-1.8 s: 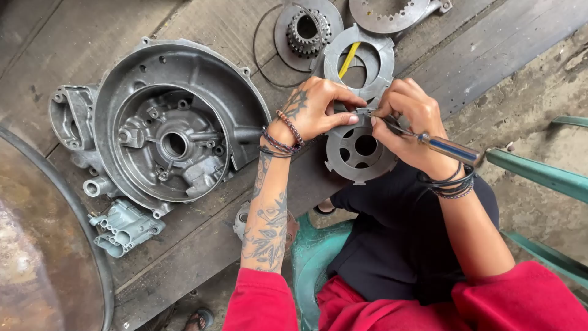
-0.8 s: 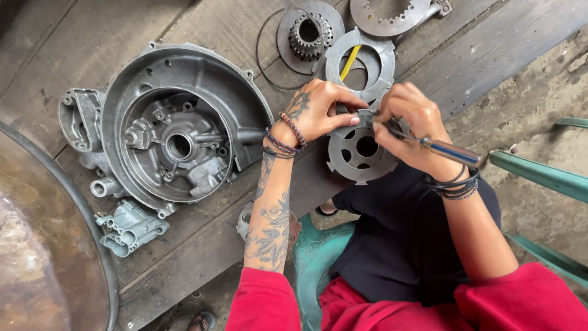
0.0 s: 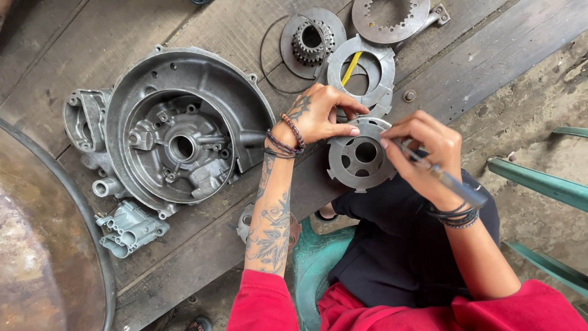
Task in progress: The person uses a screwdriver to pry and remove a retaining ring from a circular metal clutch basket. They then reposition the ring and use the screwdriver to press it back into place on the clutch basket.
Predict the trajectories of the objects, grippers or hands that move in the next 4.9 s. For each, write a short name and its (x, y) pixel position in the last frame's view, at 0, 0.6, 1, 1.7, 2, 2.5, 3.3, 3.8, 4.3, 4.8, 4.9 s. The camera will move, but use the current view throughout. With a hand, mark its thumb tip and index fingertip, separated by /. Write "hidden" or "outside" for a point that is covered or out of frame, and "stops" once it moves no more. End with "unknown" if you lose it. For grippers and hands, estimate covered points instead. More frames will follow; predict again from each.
blue-handled screwdriver: (435, 171) (406, 180) (411, 178) (419, 172) (421, 166) (308, 175) (472, 83) (414, 177) (413, 169) (421, 167) (419, 165)
right hand: (382, 137)/(384, 137) (373, 141)/(377, 140) (377, 140)/(380, 143) (379, 139)/(381, 143) (379, 139)/(383, 142) (291, 123)/(256, 84) (437, 44)/(418, 40) (376, 147)/(379, 140) (377, 137)/(377, 136) (379, 134)/(381, 137) (380, 133)/(381, 135)

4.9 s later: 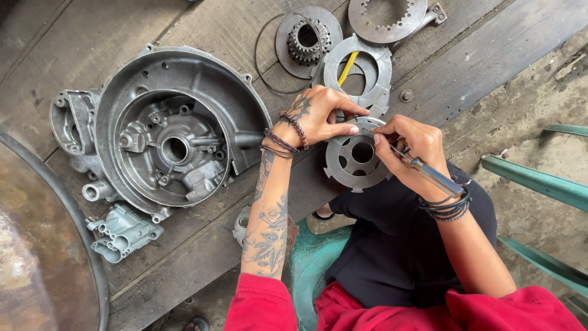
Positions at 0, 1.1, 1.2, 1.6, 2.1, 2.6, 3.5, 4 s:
blue-handled screwdriver: (416, 165) (417, 160) (417, 161) (416, 163) (413, 169) (396, 181) (394, 180) (391, 187)

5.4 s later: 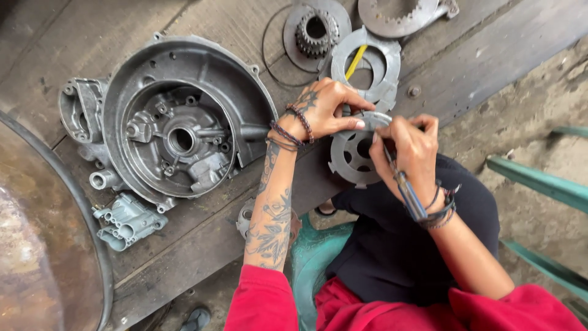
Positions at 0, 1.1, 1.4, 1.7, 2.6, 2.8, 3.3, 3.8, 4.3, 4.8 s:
blue-handled screwdriver: (401, 177) (499, 152) (543, 165) (448, 149) (398, 149) (388, 141) (369, 133) stops
left hand: (363, 126)/(373, 111) (357, 112)/(375, 109) (360, 120)/(374, 108) (363, 133)/(376, 106) (363, 141)/(359, 112) (363, 138)/(360, 114) (362, 134)/(360, 118) (360, 132)/(357, 117) stops
right hand: (380, 131)/(381, 133) (462, 127)/(462, 88) (473, 141)/(473, 134) (417, 165)/(399, 123) (410, 179)/(393, 138) (397, 142)/(389, 126) (384, 148)/(374, 142) (378, 148)/(368, 142) stops

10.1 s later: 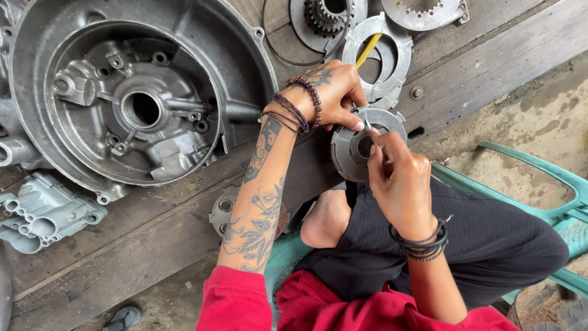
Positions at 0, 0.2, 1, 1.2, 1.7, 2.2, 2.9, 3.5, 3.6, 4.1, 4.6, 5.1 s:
blue-handled screwdriver: (368, 125) (368, 123) (366, 113) (366, 125) hidden hidden hidden (415, 183) (411, 189) (526, 168) (411, 170) (430, 238)
tabbed metal clutch ring: (368, 145) (368, 145) (367, 143) (366, 144) (371, 137) (463, 120) (492, 124) (431, 154) (404, 169) (460, 168) (413, 149) (387, 191)
left hand: (355, 125)/(335, 112) (357, 125)/(339, 116) (354, 124)/(361, 111) (353, 126)/(359, 114) (358, 117)/(362, 100) (387, 105)/(384, 87) (380, 88)/(377, 89) (379, 88)/(371, 90) (378, 90)/(373, 89) (383, 89)/(373, 94) (389, 122)/(380, 104) (401, 102)/(380, 98)
right hand: (377, 149)/(371, 138) (376, 145)/(371, 134) (377, 139)/(369, 134) (375, 145)/(367, 140) (436, 167)/(430, 148) (507, 120)/(489, 136) (504, 113)/(500, 122) (418, 177)/(414, 160) (418, 181)/(410, 170) (493, 158)/(477, 148) (429, 183)/(420, 163) (416, 218)/(396, 205)

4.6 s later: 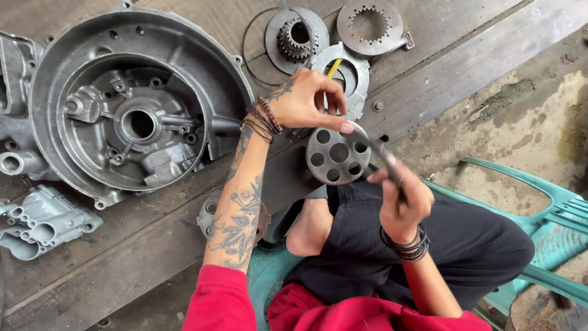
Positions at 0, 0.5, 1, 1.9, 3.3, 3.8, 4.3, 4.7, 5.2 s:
blue-handled screwdriver: (375, 169) (397, 230) (408, 213) (427, 183) (376, 176) (377, 178) (381, 176) (382, 173) (379, 169)
tabbed metal clutch ring: (375, 151) (357, 191) (351, 149) (338, 156) stops
left hand: (350, 128)/(344, 114) (358, 110)/(343, 110) (339, 133)/(336, 122) (331, 135)/(342, 125) (331, 127)/(350, 113) stops
right hand: (390, 179)/(382, 163) (383, 213)/(365, 203) (365, 161)/(378, 143) (428, 161)/(419, 136) (341, 141)/(344, 140) (345, 137)/(344, 141) (344, 139)/(345, 143) (345, 139)/(345, 142) (345, 135)/(343, 136)

